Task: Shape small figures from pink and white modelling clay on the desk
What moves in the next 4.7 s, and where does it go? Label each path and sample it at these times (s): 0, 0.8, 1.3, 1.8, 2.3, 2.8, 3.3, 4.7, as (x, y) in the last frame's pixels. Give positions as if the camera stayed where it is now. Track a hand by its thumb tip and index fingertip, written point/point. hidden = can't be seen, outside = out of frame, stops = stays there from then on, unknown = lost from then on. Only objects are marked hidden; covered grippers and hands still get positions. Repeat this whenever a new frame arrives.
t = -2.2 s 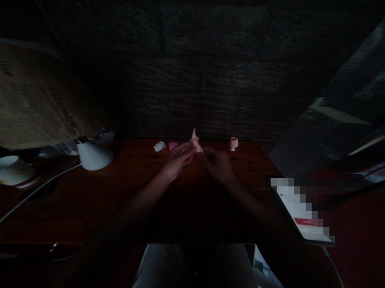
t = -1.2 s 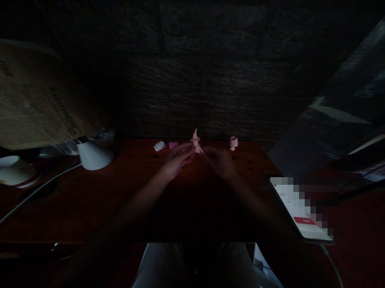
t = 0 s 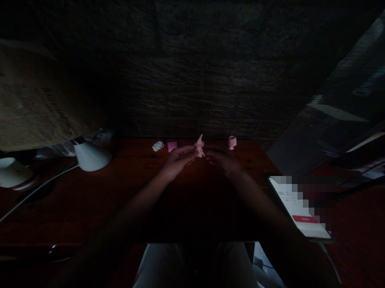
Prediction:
pale pink clay figure: (200, 147) (200, 147) (198, 146) (197, 146) (195, 142) (196, 143) (196, 145) (190, 142)
left hand: (200, 153)/(199, 150) (201, 153)/(197, 150) (199, 151)/(198, 149) (199, 151)/(197, 149) (196, 149)/(194, 145) (195, 147)/(196, 147) (195, 148)/(195, 147) (191, 144)/(189, 143)
right hand: (203, 151)/(201, 148) (202, 150)/(200, 148) (205, 146)/(202, 146) (203, 147)/(202, 146) (200, 146)/(198, 146) (200, 146)/(198, 146) (198, 148)/(197, 148) (203, 142)/(202, 146)

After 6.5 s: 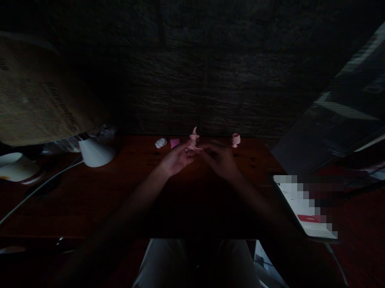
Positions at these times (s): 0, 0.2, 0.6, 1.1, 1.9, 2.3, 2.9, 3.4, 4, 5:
pale pink clay figure: (194, 142) (194, 143) (195, 142) (195, 142) (195, 142) (195, 142) (192, 139) (204, 142) (225, 138) (224, 141)
left hand: (193, 141)/(194, 140) (193, 141)/(196, 139) (193, 142)/(195, 140) (194, 142)/(197, 140) (193, 142)/(194, 143) (193, 142)/(192, 143) (193, 141)/(191, 140) (208, 146)/(206, 145) (228, 141)/(224, 141) (224, 146)/(221, 137)
right hand: (198, 151)/(194, 150) (197, 153)/(195, 149) (197, 153)/(195, 150) (197, 152)/(196, 150) (197, 153)/(196, 153) (197, 152)/(197, 152) (198, 152)/(199, 145) (194, 177)/(196, 179) (198, 185)/(200, 184) (199, 185)/(199, 183)

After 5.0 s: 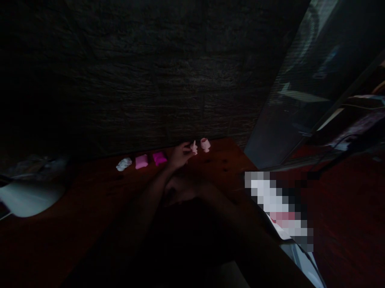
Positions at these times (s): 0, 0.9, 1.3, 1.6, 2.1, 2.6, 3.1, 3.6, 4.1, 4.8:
left hand: (194, 153)/(192, 144) (196, 153)/(193, 147) (196, 153)/(193, 148) (196, 153)/(192, 147) (196, 153)/(191, 143) (186, 154)/(184, 148) (162, 162)/(166, 156) (161, 163)/(164, 152) (162, 160)/(164, 154) (165, 162)/(169, 158)
right hand: (166, 209)/(166, 205) (164, 207)/(165, 205) (165, 207)/(167, 206) (165, 206)/(166, 205) (165, 207)/(166, 206) (164, 209)/(169, 207) (161, 207)/(167, 206) (159, 202)/(165, 203) unknown

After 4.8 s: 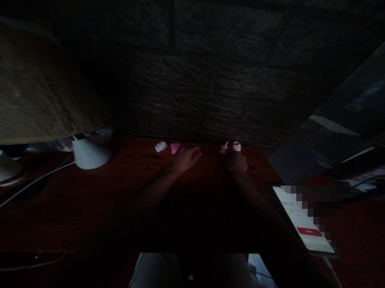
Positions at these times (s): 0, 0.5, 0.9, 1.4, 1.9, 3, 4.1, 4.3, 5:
pale pink clay figure: (224, 148) (221, 148) (211, 149) (204, 148) (206, 150) (207, 150) stops
left hand: (199, 153)/(202, 151) (207, 153)/(206, 144) (212, 154)/(206, 143) (205, 146)/(204, 145) (209, 147)/(208, 147) (211, 152)/(209, 150) (210, 149)/(206, 155) (209, 149)/(207, 155) (213, 156)/(206, 157)
right hand: (221, 152)/(225, 153) (218, 153)/(219, 154) (211, 157)/(210, 161) (212, 154)/(210, 150) (209, 154)/(205, 151) (212, 149)/(209, 148) (213, 151)/(209, 150) stops

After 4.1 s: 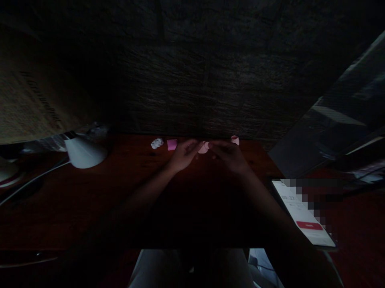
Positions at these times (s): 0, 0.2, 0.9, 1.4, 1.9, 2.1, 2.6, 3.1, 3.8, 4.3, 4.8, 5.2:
pale pink clay figure: (204, 147) (204, 148) (204, 146) (202, 145) (203, 147) (203, 147) (202, 146) (209, 145) (219, 147) stops
small pale pink clay piece: hidden hidden hidden hidden hidden hidden hidden (232, 153) (232, 153) (230, 152) (229, 151) (229, 142)
left hand: (205, 144)/(202, 150) (204, 144)/(202, 150) (208, 151)/(201, 152) (206, 146)/(200, 151) (206, 145)/(201, 150) (206, 144)/(201, 150) (203, 142)/(203, 144) (212, 146)/(212, 142) (221, 148)/(222, 143) (221, 148)/(221, 140) (219, 145)/(217, 135) (222, 149)/(220, 136)
right hand: (208, 145)/(205, 145) (208, 145)/(205, 145) (207, 145)/(205, 146) (206, 147)/(203, 144) (205, 150)/(201, 146) (205, 150)/(201, 146) (208, 151)/(202, 144) (249, 137)/(245, 136) (237, 139)/(232, 139) unknown

